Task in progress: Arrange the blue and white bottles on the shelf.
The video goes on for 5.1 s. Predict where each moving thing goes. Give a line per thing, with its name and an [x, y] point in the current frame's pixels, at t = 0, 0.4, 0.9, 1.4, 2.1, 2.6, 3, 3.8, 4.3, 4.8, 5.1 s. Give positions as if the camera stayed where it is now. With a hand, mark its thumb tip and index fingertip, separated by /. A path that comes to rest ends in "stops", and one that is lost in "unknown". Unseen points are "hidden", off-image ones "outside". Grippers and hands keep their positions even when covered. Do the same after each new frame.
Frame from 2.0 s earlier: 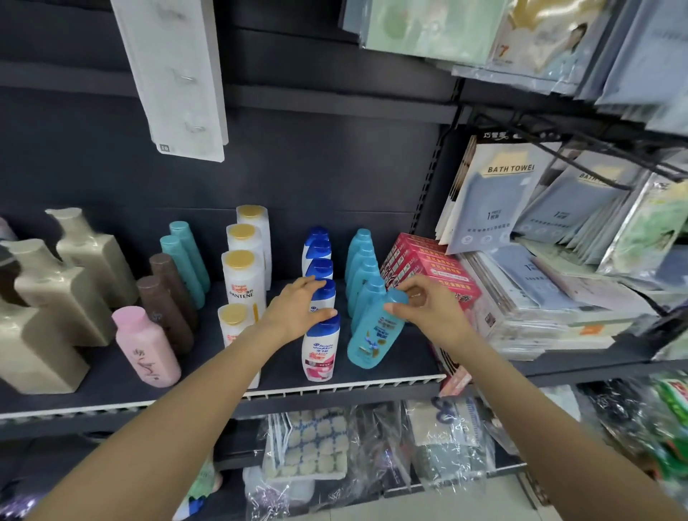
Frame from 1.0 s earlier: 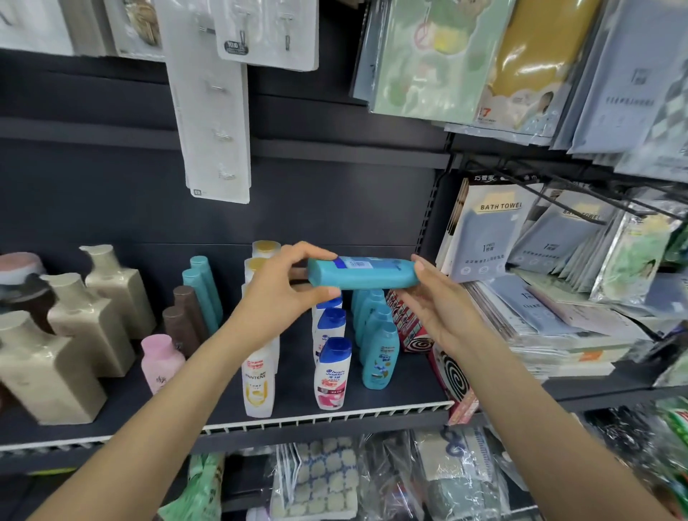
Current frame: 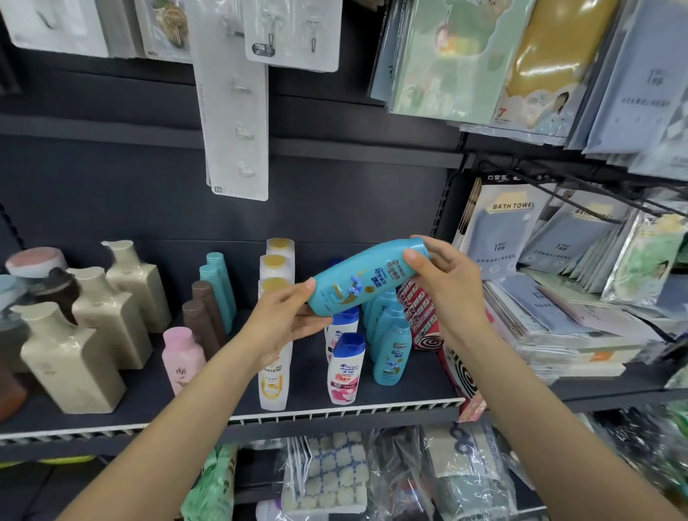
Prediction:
teal shampoo bottle: [365, 277] [393, 316] [408, 322] [396, 364] [395, 371] stops
white shampoo bottle with blue cap: [345, 370] [345, 370] [347, 368] [347, 368] [348, 369] [350, 346] [357, 291] [341, 283] [336, 270] [333, 275] [340, 279]
left hand: [313, 281]/[327, 290] [346, 327]/[349, 319] [354, 344]/[361, 329] [353, 345]/[360, 329] [355, 350]/[361, 336] [350, 319]/[355, 300] [314, 266]/[318, 244] [288, 286]/[291, 263] [282, 274]/[288, 240] [279, 260]/[284, 250] [293, 260]/[289, 246]
right hand: [407, 253]/[409, 237] [400, 289]/[404, 273] [421, 296]/[427, 283] [396, 346]/[396, 325] [402, 353]/[401, 332] [399, 346]/[402, 321] [403, 293]/[381, 305] [399, 284]/[390, 266] [392, 286]/[394, 250] [384, 277]/[376, 268] [391, 271]/[375, 298]

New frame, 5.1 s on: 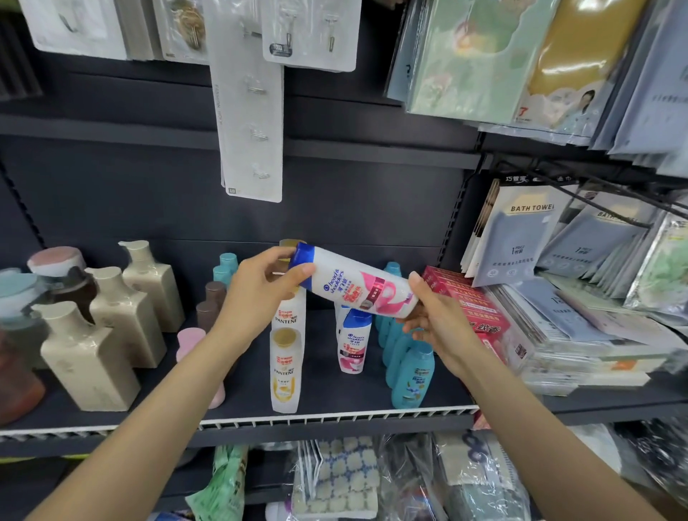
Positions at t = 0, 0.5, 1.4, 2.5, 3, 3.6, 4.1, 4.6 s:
white shampoo bottle with blue cap: [355, 283] [359, 315] [357, 367] stops
white shampoo bottle with blue cap: [354, 342] [354, 342] [354, 342] [365, 311] [363, 249] [372, 264] [377, 255] [366, 268]
left hand: [308, 263]/[304, 249] [354, 280]/[345, 263] [371, 349]/[363, 322] [368, 299]/[363, 282] [335, 227]/[328, 211] [329, 260]/[317, 237] [331, 280]/[324, 244] [333, 251]/[319, 251]
right hand: [408, 276]/[390, 302] [416, 318]/[415, 324] [411, 339]/[405, 318] [406, 316]/[400, 299] [398, 266]/[381, 287] [412, 261]/[402, 260] [424, 262]/[415, 232] [404, 268]/[391, 272]

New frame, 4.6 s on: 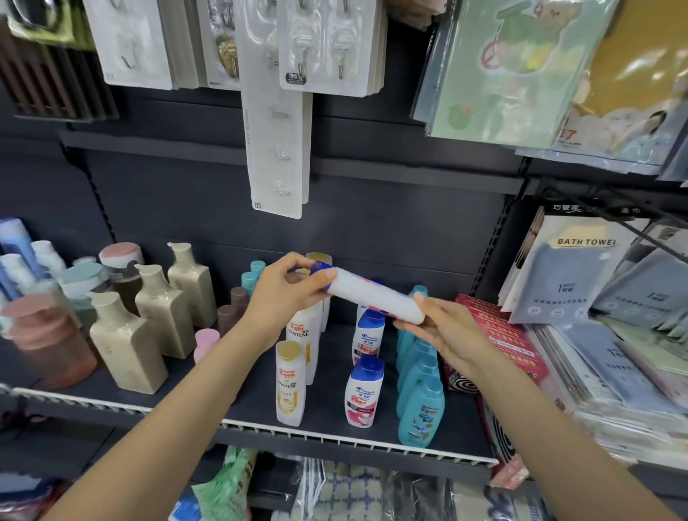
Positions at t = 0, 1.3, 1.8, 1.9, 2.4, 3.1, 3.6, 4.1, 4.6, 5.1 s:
white shampoo bottle with blue cap: [369, 293] [369, 331] [366, 349] stops
white shampoo bottle with blue cap: [368, 335] [368, 335] [368, 335] [368, 335] [368, 323] [367, 282] [379, 253] [368, 259] [368, 258] [376, 258]
left hand: [333, 273]/[323, 271] [322, 321]/[316, 289] [318, 323]/[317, 286] [319, 325]/[316, 287] [323, 312]/[316, 284] [321, 299]/[317, 269] [342, 251]/[349, 256] [326, 246]/[331, 235] [331, 255]/[319, 228] [345, 261]/[338, 233]
right hand: [413, 297]/[401, 299] [372, 334]/[371, 306] [367, 350]/[368, 327] [367, 347]/[367, 325] [370, 320]/[374, 306] [378, 259]/[380, 247] [429, 239]/[422, 235] [421, 253]/[412, 248] [417, 257]/[420, 233] [428, 247]/[415, 251]

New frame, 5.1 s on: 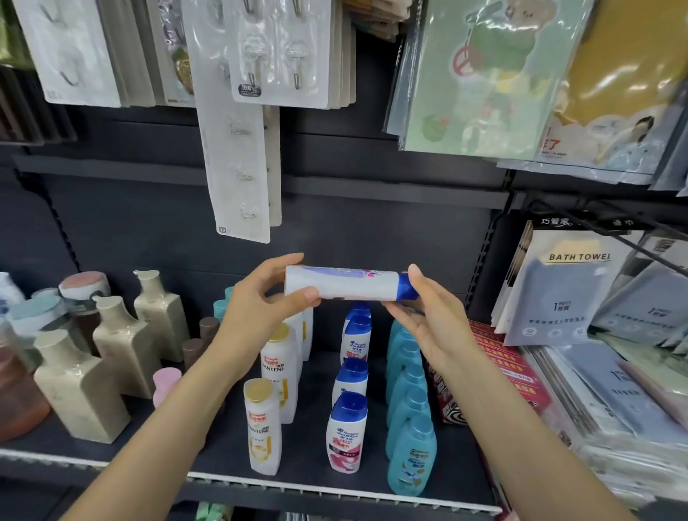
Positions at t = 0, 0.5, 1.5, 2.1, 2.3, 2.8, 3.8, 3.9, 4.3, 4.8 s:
white shampoo bottle with blue cap: [350, 284] [349, 285] [349, 347] stops
white shampoo bottle with blue cap: [356, 339] [356, 339] [356, 339] [356, 339] [356, 339] [352, 322] [360, 278] [356, 275] [354, 284] [359, 278]
left hand: [313, 290]/[305, 258] [306, 279]/[313, 305] [298, 313]/[300, 292] [297, 313]/[301, 292] [296, 313]/[300, 293] [295, 314]/[300, 293] [318, 266]/[325, 274] [318, 264]/[324, 266] [309, 268]/[317, 268] [319, 285]/[318, 257]
right hand: [407, 270]/[394, 274] [392, 274]/[393, 265] [351, 341]/[354, 324] [345, 339]/[351, 328] [361, 313]/[364, 305] [348, 309]/[354, 297] [403, 272]/[393, 269] [401, 270]/[392, 273] [399, 274]/[392, 268] [402, 279]/[401, 258]

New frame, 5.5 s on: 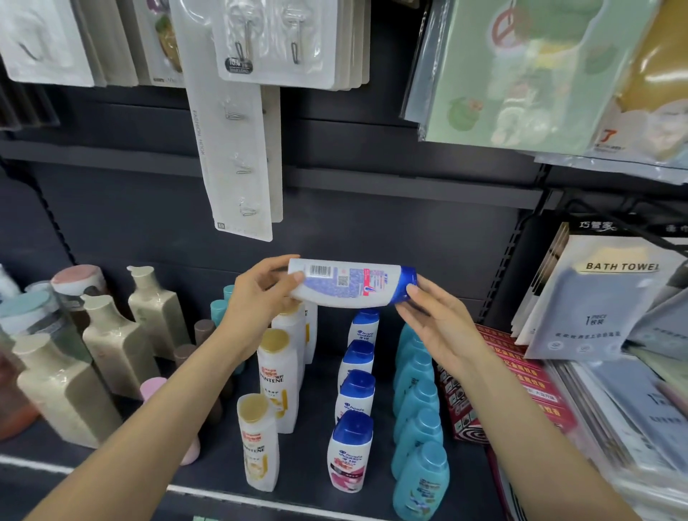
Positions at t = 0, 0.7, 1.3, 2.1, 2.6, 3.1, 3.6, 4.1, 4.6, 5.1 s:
white shampoo bottle with blue cap: [353, 284] [345, 282] [356, 280] [358, 328] [356, 336] stops
white shampoo bottle with blue cap: [364, 328] [364, 328] [364, 328] [364, 328] [364, 328] [362, 318] [361, 316] [361, 279] [364, 277] [364, 286]
left hand: [301, 274]/[302, 256] [299, 269]/[308, 285] [304, 292]/[310, 292] [303, 319]/[306, 295] [304, 317]/[307, 294] [302, 318]/[305, 294] [302, 318]/[305, 293] [314, 304]/[311, 281] [313, 267]/[329, 287] [321, 294]/[317, 261]
right hand: [406, 289]/[399, 271] [391, 287]/[388, 275] [394, 255]/[395, 247] [362, 321]/[361, 304] [363, 336]/[362, 318] [366, 312]/[372, 299] [361, 302]/[369, 293] [386, 250]/[391, 243] [421, 264]/[412, 254] [419, 283]/[409, 268]

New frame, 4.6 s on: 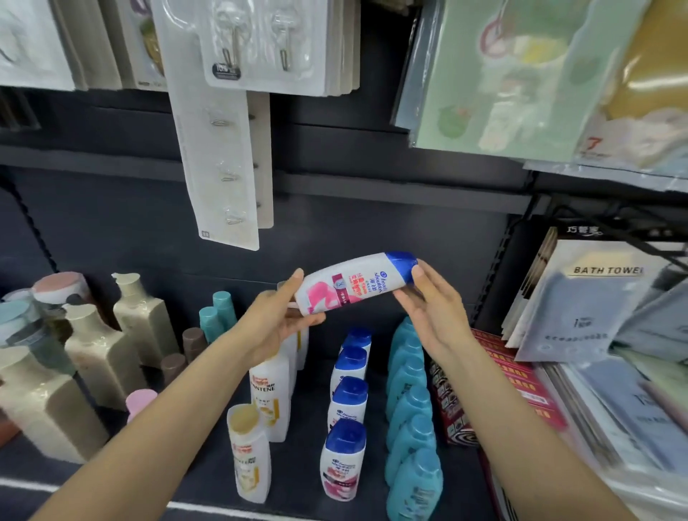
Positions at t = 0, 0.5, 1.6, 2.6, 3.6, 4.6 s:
white shampoo bottle with blue cap: [356, 283] [358, 292] [354, 289] [356, 301] [358, 323] [357, 323]
white shampoo bottle with gold cap: [295, 304] [295, 304] [295, 304] [295, 304] [294, 305] [309, 306]
left hand: [304, 273]/[321, 293] [313, 301]/[309, 268] [294, 278]/[317, 301] [303, 306]/[307, 282] [298, 291]/[297, 278] [317, 298]/[321, 273]
right hand: [413, 270]/[404, 259] [411, 289]/[401, 273] [403, 289]/[400, 277] [358, 292]/[365, 275] [360, 318]/[363, 305] [360, 311]/[364, 300]

